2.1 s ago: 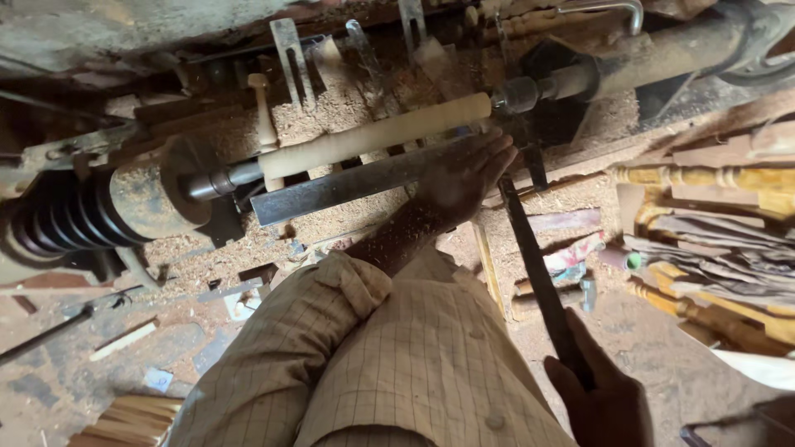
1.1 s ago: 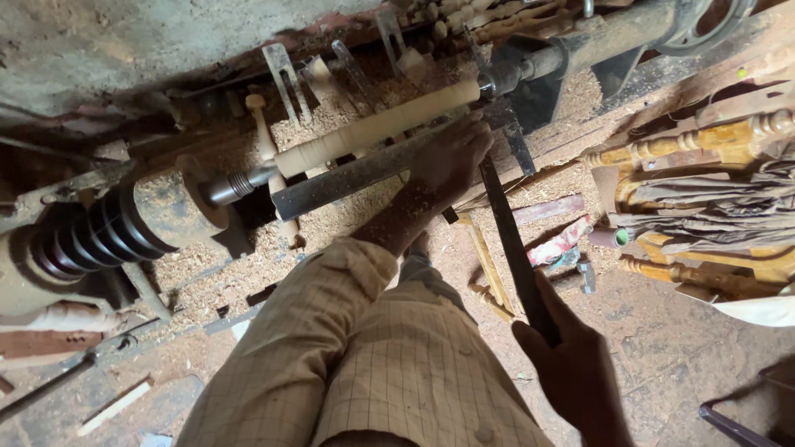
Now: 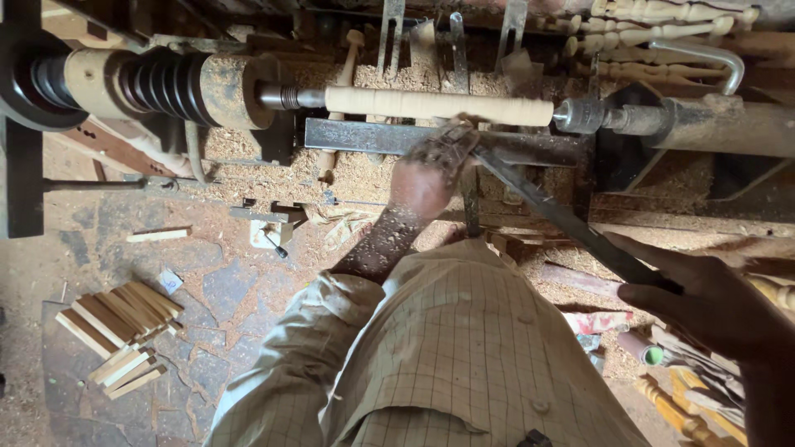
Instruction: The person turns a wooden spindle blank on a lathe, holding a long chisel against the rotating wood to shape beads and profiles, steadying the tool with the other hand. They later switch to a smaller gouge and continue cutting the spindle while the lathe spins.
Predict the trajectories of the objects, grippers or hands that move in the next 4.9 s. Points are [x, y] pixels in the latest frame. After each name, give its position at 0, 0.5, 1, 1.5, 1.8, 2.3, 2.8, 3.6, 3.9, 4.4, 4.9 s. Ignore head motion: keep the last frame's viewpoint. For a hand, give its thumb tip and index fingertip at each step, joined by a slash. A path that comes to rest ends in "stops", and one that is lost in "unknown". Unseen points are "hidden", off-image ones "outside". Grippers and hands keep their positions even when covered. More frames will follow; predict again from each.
long dark metal chisel: [559, 216] [537, 199] [633, 201] [670, 217] [674, 237] [603, 274] [497, 288] [373, 256] [347, 261] [319, 255] [323, 249]
left hand: [477, 139]/[475, 124] [452, 141]/[447, 124] [524, 135]/[526, 121] [570, 142]/[572, 139] [577, 157]/[587, 153] [551, 171]/[575, 161] [512, 185]/[535, 179] [367, 160]/[371, 154] [360, 155]/[369, 152] [357, 149]/[368, 137] [349, 140]/[368, 135]
right hand: [621, 294]/[618, 244] [600, 266]/[594, 215] [705, 268]/[702, 224] [746, 297]/[739, 253] [743, 332]/[743, 282] [616, 377]/[648, 335] [459, 378]/[509, 353] [372, 366]/[408, 323] [322, 366]/[366, 331] [260, 335]/[319, 305] [256, 336]/[321, 300]

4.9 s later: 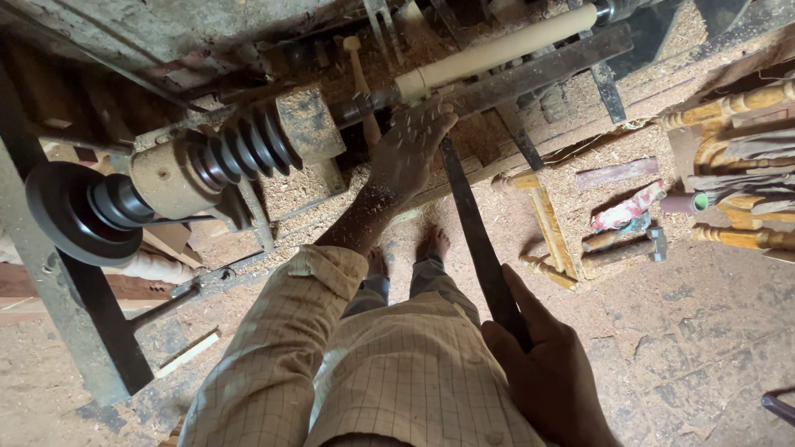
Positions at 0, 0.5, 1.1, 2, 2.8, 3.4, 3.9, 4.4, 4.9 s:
long dark metal chisel: [475, 228] [494, 221] [482, 232] [454, 236] [455, 229] [524, 215] [476, 233] [450, 232] [506, 230]
left hand: [425, 129]/[446, 113] [446, 126]/[456, 116] [439, 131]/[450, 117] [440, 125]/[452, 115] [443, 124]/[456, 114] [446, 129]/[457, 114] [433, 129]/[449, 119] [435, 130]/[449, 120] [470, 132]/[480, 119]
right hand: [487, 327]/[511, 269] [531, 322]/[542, 267] [501, 331]/[518, 281] [446, 328]/[479, 277] [447, 324]/[480, 276] [573, 303]/[568, 250] [484, 328]/[515, 274] [438, 329]/[480, 275] [524, 331]/[541, 279]

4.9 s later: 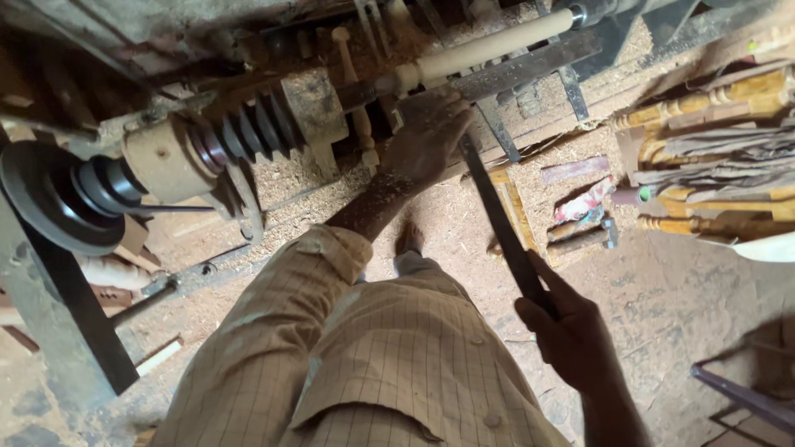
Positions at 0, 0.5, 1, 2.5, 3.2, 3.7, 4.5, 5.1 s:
long dark metal chisel: [497, 214] [527, 192] [514, 188] [511, 183] [510, 184] [508, 187] [522, 183] [523, 176]
left hand: [461, 123]/[470, 111] [470, 113]/[485, 102] [459, 112]/[471, 98] [449, 107]/[466, 90] [451, 101]/[469, 90] [443, 111]/[467, 91] [464, 104]/[481, 86] [462, 99]/[481, 84]
right hand: [518, 305]/[529, 257] [568, 268]/[570, 228] [558, 268]/[556, 224] [557, 254]/[556, 213] [551, 263]/[550, 222] [548, 265]/[546, 226] [567, 253]/[566, 210] [568, 248]/[565, 206]

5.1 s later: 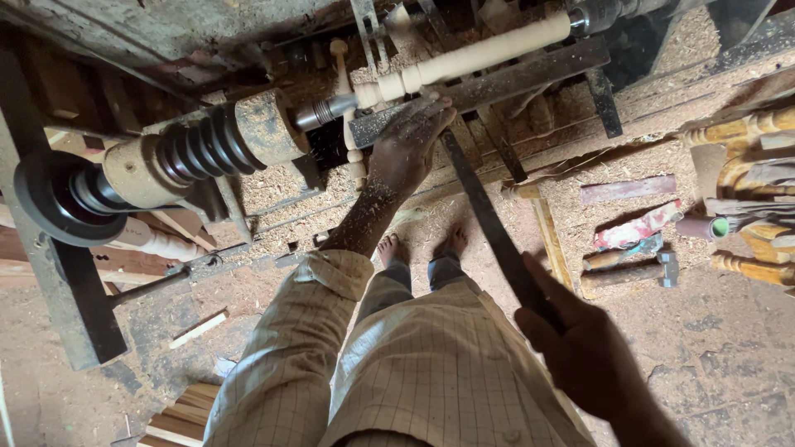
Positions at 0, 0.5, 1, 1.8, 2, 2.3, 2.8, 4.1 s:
long dark metal chisel: [487, 216] [477, 219] [474, 221] [511, 208] [514, 206] [516, 199] [511, 206] [551, 190]
left hand: [436, 124]/[454, 108] [424, 125]/[453, 108] [427, 127]/[453, 108] [441, 127]/[465, 107] [436, 123]/[464, 105] [442, 120]/[462, 101] [447, 125]/[459, 106] [467, 117]/[480, 98]
right hand: [515, 309]/[530, 256] [496, 311]/[515, 257] [490, 314]/[512, 261] [560, 301]/[562, 253] [566, 297]/[569, 247] [579, 292]/[574, 246] [570, 295]/[566, 247] [612, 270]/[611, 226]

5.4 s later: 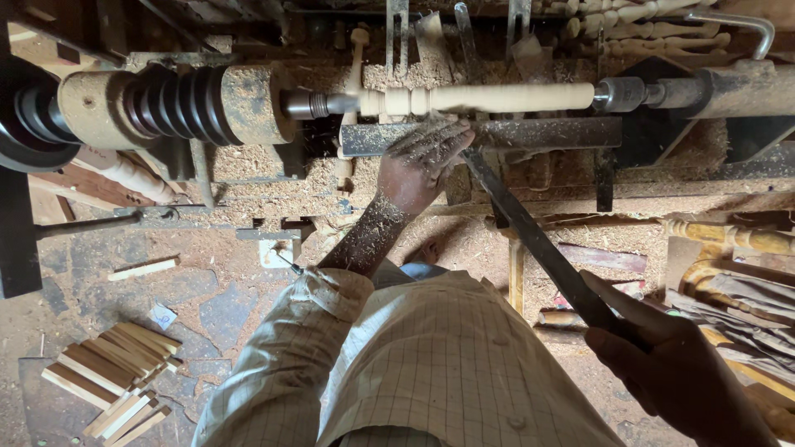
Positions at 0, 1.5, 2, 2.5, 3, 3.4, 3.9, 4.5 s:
long dark metal chisel: [532, 233] [460, 258] [487, 278] [573, 284] [578, 275] [577, 266] [664, 257] [618, 286]
finished turned wooden spindle: [350, 109] [350, 109] [350, 109] [353, 100] [352, 121] [360, 215] [486, 142] [491, 107]
left hand: [457, 151]/[472, 133] [440, 151]/[462, 143] [433, 173]/[459, 159] [354, 139]/[342, 136] [370, 145]/[356, 133] [357, 266]/[358, 266] [446, 155]/[460, 126] [468, 130]/[497, 90]
right hand: [586, 335]/[589, 288] [457, 364]/[495, 312] [499, 379]/[522, 333] [575, 391]/[591, 354] [592, 367]/[604, 333] [602, 376]/[612, 340] [647, 403]/[661, 354] [607, 421]/[624, 376]

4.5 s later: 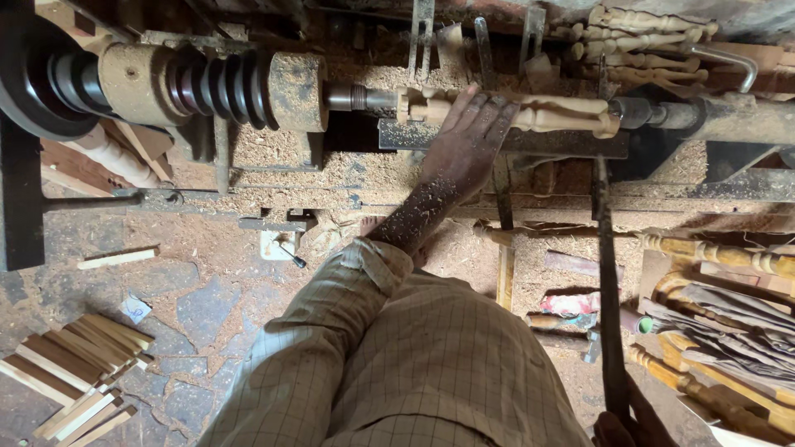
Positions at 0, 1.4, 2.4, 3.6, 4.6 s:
long dark metal chisel: [609, 288] [546, 273] [543, 267] [536, 262] [522, 264]
finished turned wooden spindle: [509, 115] [502, 113] [486, 187] [370, 126] [370, 126]
left hand: [484, 135]/[514, 100] [484, 132]/[509, 98] [454, 222]/[472, 185] [509, 171]/[538, 163] [513, 171]/[535, 164]
right hand: [596, 411]/[611, 370] [553, 375]/[568, 342] [545, 352]/[565, 320] [548, 358]/[564, 322] [523, 356]/[544, 320]

